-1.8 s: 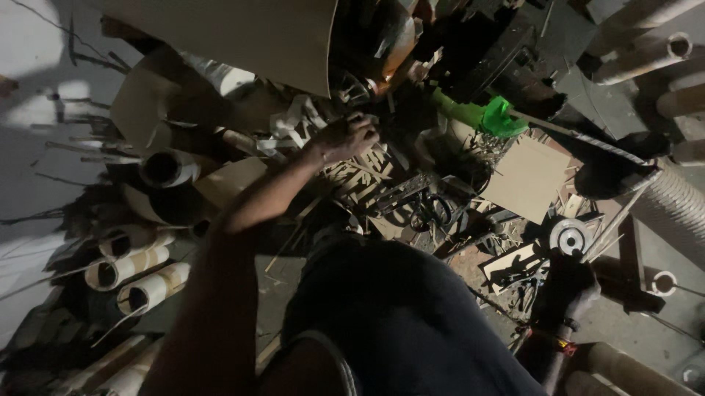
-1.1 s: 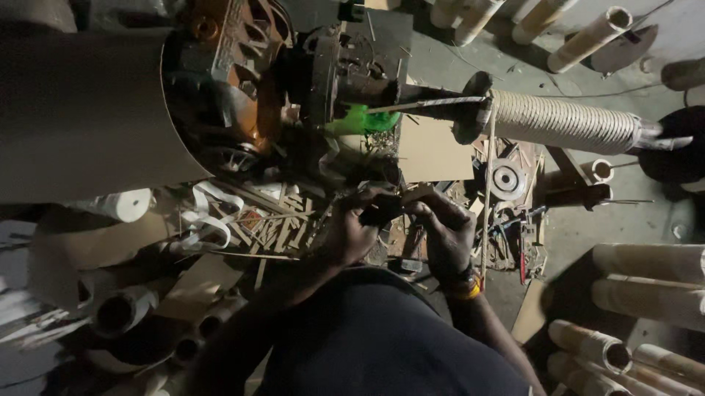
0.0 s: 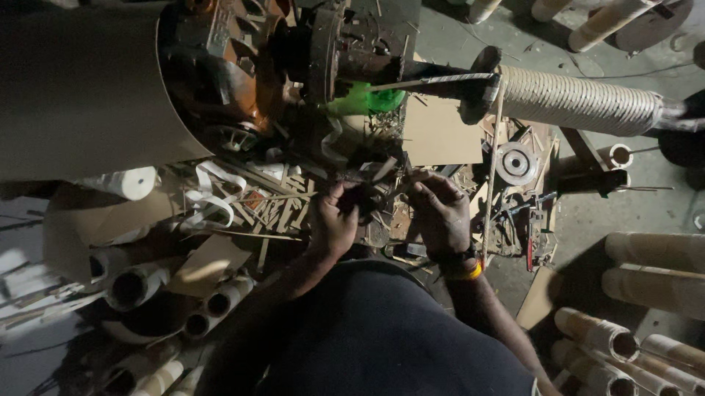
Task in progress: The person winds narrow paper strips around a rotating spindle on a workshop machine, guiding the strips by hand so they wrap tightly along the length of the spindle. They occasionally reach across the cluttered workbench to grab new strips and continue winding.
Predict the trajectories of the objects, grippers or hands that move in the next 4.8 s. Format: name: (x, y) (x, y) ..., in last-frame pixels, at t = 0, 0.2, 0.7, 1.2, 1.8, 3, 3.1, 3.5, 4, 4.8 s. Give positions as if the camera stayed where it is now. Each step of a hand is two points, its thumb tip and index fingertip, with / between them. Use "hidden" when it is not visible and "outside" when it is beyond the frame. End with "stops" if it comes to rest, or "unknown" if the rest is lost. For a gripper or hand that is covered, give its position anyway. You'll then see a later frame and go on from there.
short narrow paper strip: (392, 181) (388, 180) (385, 189) (378, 184) (419, 187) (433, 158) (431, 158) (431, 162) (424, 162) (435, 162)
left hand: (360, 198)/(364, 189) (366, 194)/(367, 192) (367, 208)/(368, 211) (348, 213)/(362, 208) (391, 218)/(396, 206) (420, 166)/(415, 161) (419, 166)/(416, 161) (420, 164)/(418, 162) (420, 167)/(423, 159) (412, 194)/(420, 172)
right hand: (419, 186)/(414, 178) (411, 189)/(407, 181) (403, 190)/(403, 179) (390, 191)/(394, 166) (453, 173)/(451, 154) (458, 87)/(460, 73) (458, 85)/(459, 73) (455, 89)/(457, 80) (471, 92)/(476, 81) (453, 147)/(454, 132)

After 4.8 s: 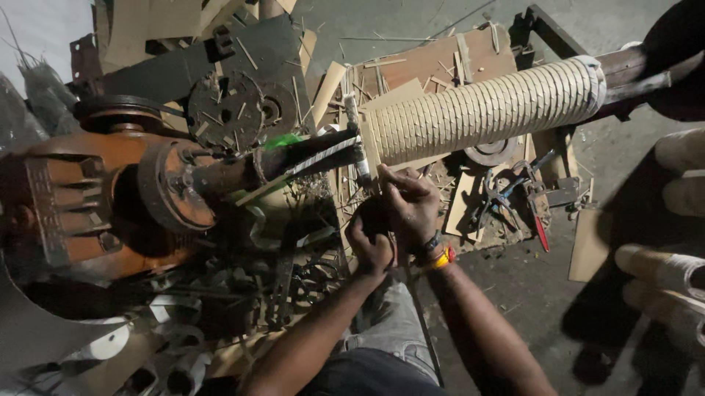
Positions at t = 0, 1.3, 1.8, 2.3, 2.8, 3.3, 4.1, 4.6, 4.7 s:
short narrow paper strip: (382, 198) (433, 217) (377, 248) (288, 305) (262, 308) (246, 297) (256, 298) (266, 314) (265, 317)
large black-handled scissors: (286, 280) (286, 280) (286, 280) (286, 280) (286, 280) (313, 269) (341, 306) (329, 302) (330, 302)
left hand: (377, 232)/(377, 205) (436, 259)/(436, 235) (376, 283)/(376, 266) (294, 332)/(280, 322) (257, 330)/(259, 319) (244, 317)/(250, 303) (266, 325)/(260, 311) (269, 331)/(257, 315) (269, 331)/(257, 317)
right hand: (387, 184)/(383, 167) (458, 202)/(450, 179) (384, 262)/(379, 254) (299, 302)/(294, 296) (354, 245)/(347, 235) (373, 233)/(376, 230) (421, 330)/(419, 301) (401, 331)/(395, 285) (401, 333)/(395, 285)

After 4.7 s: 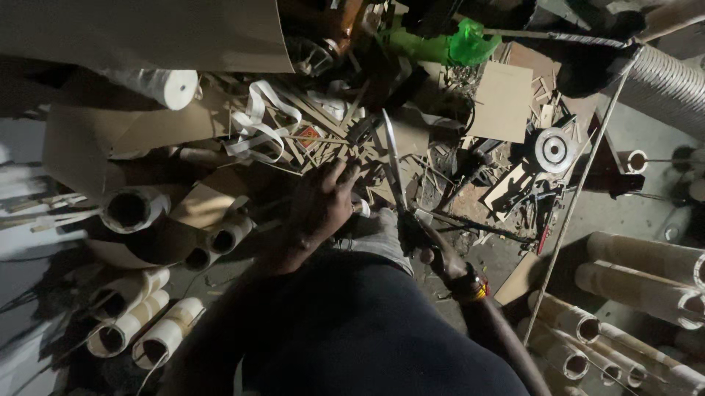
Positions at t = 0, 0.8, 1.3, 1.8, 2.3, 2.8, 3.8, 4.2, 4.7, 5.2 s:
short narrow paper strip: (361, 166) (350, 154) (375, 163) (502, 167) (502, 147) (498, 148) (536, 81) (554, 50) (562, 36) (571, 37)
large black-handled scissors: (400, 192) (399, 180) (400, 170) (399, 142) (399, 142) (399, 142) hidden hidden hidden hidden
left hand: (353, 182)/(357, 161) (344, 166)/(346, 151) (374, 163)/(380, 158) (476, 183)/(481, 179) (509, 129)/(507, 132) (490, 136)/(489, 143) (478, 109)/(479, 96) (529, 79)/(535, 74) (524, 70)/(533, 51) (510, 153)/(506, 138)
right hand: (428, 254)/(421, 220) (389, 208)/(393, 205) (409, 175)/(413, 157) (549, 150)/(540, 140) (552, 77)/(549, 74) (539, 73)/(541, 70) (592, 71)/(574, 56) (570, 102)/(580, 56) (561, 108)/(635, 18) (551, 100)/(595, 39)

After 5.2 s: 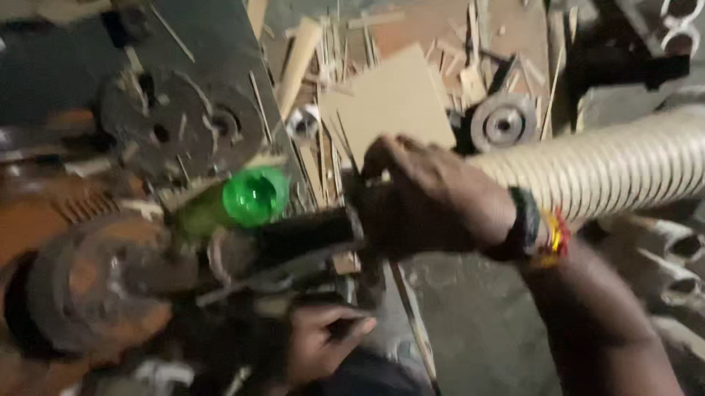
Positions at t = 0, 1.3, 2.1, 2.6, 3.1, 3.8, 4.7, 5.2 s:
short narrow paper strip: (350, 148) (322, 201) (325, 221) (316, 217) (310, 208) (319, 239) (342, 267) (343, 229)
left hand: (372, 308)/(366, 276) (333, 201)/(331, 189) (343, 215)/(333, 204) (336, 218)/(325, 201) (329, 210)/(316, 197) (333, 229)/(330, 210) (336, 270)/(343, 260) (340, 233)/(337, 238)
right hand: (381, 230)/(368, 159) (369, 245)/(351, 148) (364, 261)/(352, 150) (362, 260)/(347, 157) (354, 263)/(339, 181) (353, 259)/(346, 191) (369, 265)/(358, 178) (374, 249)/(351, 158)

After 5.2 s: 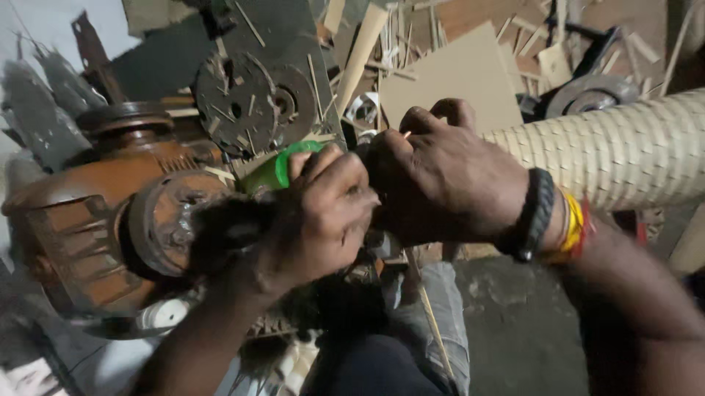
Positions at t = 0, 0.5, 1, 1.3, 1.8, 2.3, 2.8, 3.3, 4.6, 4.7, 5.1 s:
short narrow paper strip: (372, 204) (377, 61) (373, 30) (369, 37) (391, 40) (477, 172) outside outside (242, 332) (241, 334) (239, 324)
large black-handled scissors: hidden (308, 295) (308, 295) (308, 295) (308, 295) (308, 295) (308, 295) hidden (365, 234) (355, 245) (329, 326)
left hand: (366, 205)/(361, 209) (369, 63)/(363, 64) (364, 8)/(364, 16) (358, 13)/(359, 18) (394, 19)/(384, 25) (335, 60)/(328, 51) outside (278, 386)/(276, 382) (234, 350)/(229, 342) (232, 349)/(226, 343) (229, 341)/(221, 337)
right hand: (405, 230)/(389, 137) (396, 123)/(403, 82) (492, 154)/(488, 152) (444, 124)/(432, 87) (415, 89)/(406, 58) (478, 134)/(476, 116) outside outside (392, 240)/(401, 223) (387, 249)/(393, 233) (407, 338)/(381, 295)

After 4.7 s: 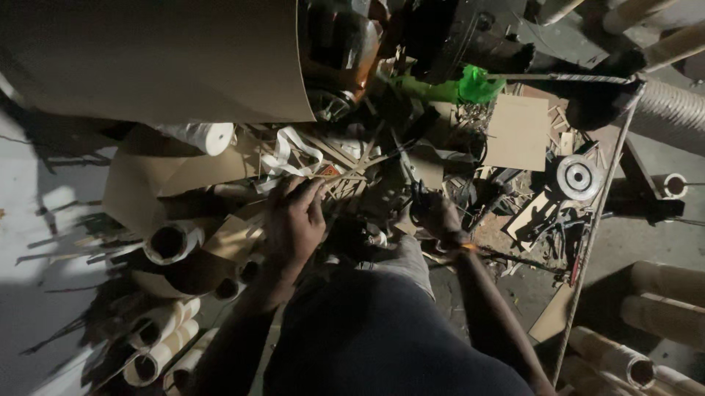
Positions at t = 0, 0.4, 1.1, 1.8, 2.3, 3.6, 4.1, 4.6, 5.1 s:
short narrow paper strip: (350, 174) (355, 163) (359, 178) (360, 176) (387, 202) (367, 141) (372, 159) (377, 174) (434, 227)
large black-handled scissors: (413, 184) (425, 209) (409, 204) (415, 197) (418, 175) (412, 184) (414, 189) (416, 194) (418, 198)
left hand: (320, 189)/(321, 178) (320, 180)/(321, 169) (334, 196)/(337, 181) (333, 192)/(340, 176) (357, 206)/(370, 191) (338, 167)/(350, 155) (332, 202)/(330, 194) (377, 185)/(366, 172) (429, 253)/(432, 239)
right hand: (413, 210)/(419, 202) (470, 252)/(424, 230) (438, 270)/(421, 237) (416, 240)/(415, 232) (413, 208)/(422, 195) (375, 231)/(367, 197) (465, 105)/(476, 85) (493, 138)/(504, 124) (481, 229)/(488, 219)

